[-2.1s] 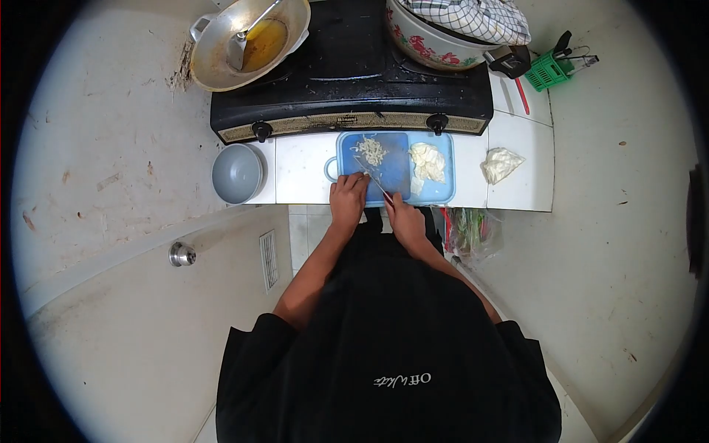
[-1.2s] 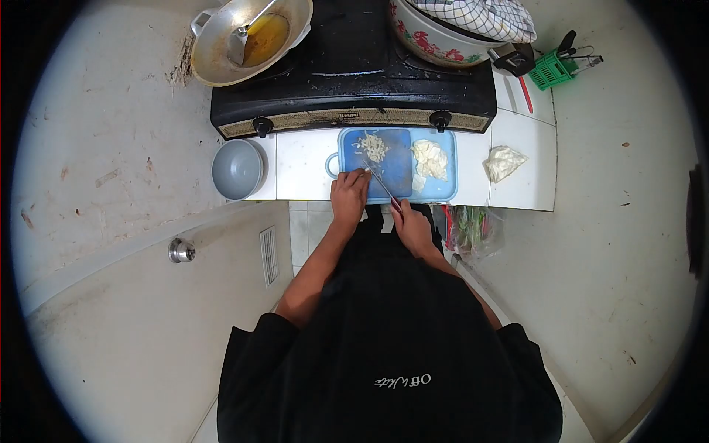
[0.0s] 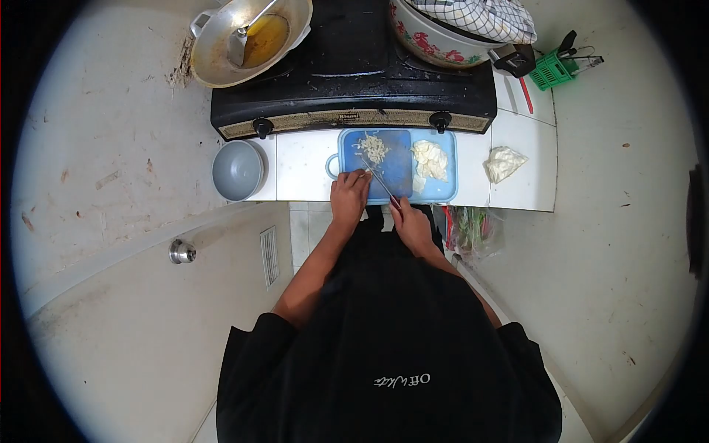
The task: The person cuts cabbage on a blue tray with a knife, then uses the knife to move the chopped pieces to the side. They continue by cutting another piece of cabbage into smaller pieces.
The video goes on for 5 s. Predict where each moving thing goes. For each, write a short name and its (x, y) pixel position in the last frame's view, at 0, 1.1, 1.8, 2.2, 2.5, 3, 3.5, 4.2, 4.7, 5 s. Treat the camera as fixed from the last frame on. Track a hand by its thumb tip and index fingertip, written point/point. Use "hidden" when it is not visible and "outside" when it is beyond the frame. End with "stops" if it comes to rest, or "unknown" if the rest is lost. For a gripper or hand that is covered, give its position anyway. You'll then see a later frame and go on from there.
kitchen knife with red handle: (383, 186) (383, 185) (381, 179) (381, 182) (383, 186) (378, 180) (383, 182) (381, 185) (379, 181) (375, 173)

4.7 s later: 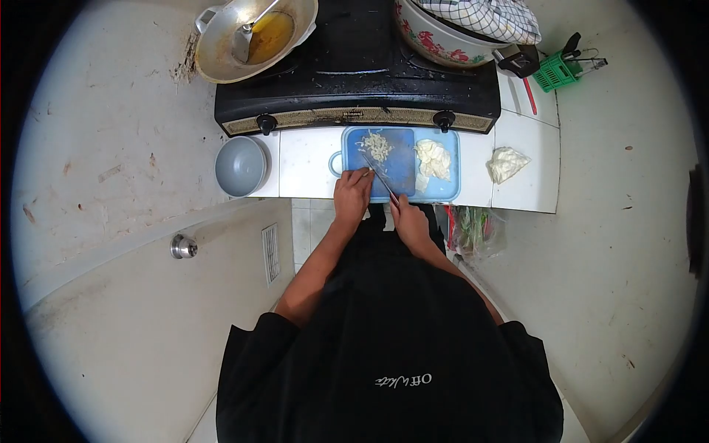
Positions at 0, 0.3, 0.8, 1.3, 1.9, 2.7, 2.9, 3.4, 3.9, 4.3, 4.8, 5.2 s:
kitchen knife with red handle: (382, 179) (378, 171) (359, 160) (347, 178) (364, 205) (374, 184) (375, 181) stops
small piece of cabbage: (371, 169) (370, 170) (371, 171) (366, 172) (396, 164) (387, 166) stops
left hand: (369, 182)/(372, 172) (367, 181)/(370, 173) (370, 186)/(370, 179) (351, 198)/(351, 202) (365, 208)/(360, 205) (371, 199)/(367, 193) (371, 198)/(367, 201) (367, 198)/(364, 201) (365, 196)/(361, 195) (370, 202)/(370, 196) (371, 201)/(370, 194) (369, 198)/(368, 190)
right hand: (390, 204)/(400, 203) (387, 196)/(396, 195) (372, 198)/(370, 181) (376, 175)/(365, 167) (402, 172)/(399, 164) (392, 177)/(387, 168) stops

